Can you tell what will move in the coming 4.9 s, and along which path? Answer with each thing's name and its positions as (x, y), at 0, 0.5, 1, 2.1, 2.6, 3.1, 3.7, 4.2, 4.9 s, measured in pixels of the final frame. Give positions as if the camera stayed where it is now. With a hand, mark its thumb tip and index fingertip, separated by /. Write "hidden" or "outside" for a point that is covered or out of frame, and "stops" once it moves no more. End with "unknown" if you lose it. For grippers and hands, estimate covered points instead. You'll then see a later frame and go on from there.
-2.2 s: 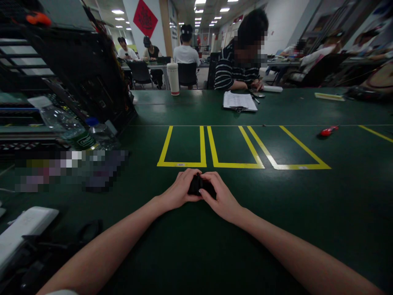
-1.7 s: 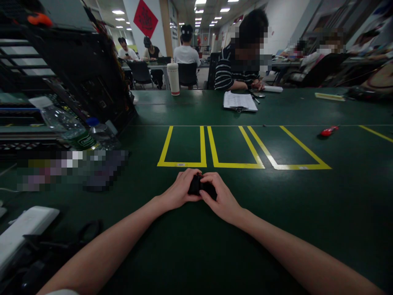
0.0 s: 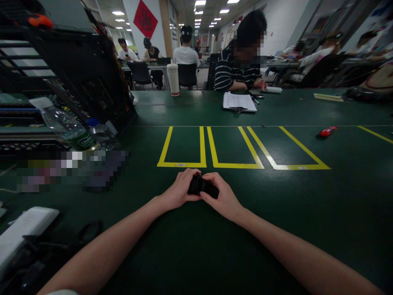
right hand: (203, 194)/(202, 181) (202, 190)/(198, 180) (203, 185)/(198, 180) (201, 189)/(199, 181) stops

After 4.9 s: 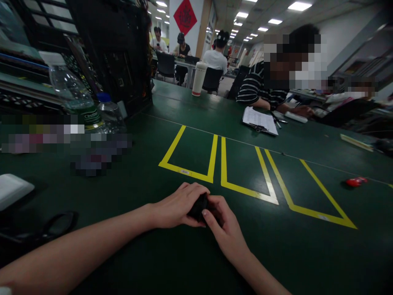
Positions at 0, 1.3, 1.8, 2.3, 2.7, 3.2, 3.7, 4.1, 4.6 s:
small black cylindrical part: (200, 208) (201, 200) (201, 200) (201, 200) (201, 200) (199, 201) (184, 247) (183, 251) (186, 250)
left hand: (203, 226)/(213, 198) (203, 217)/(213, 192) (204, 217)/(213, 193) (202, 217)/(211, 192) (203, 217)/(213, 192) (204, 219)/(211, 192) (189, 266)/(201, 236) stops
right hand: (205, 211)/(203, 201) (206, 209)/(205, 195) (207, 209)/(205, 199) (207, 208)/(204, 197) (206, 207)/(206, 193) (205, 206)/(204, 199) (189, 263)/(190, 246) (191, 263)/(191, 249) (192, 260)/(191, 246)

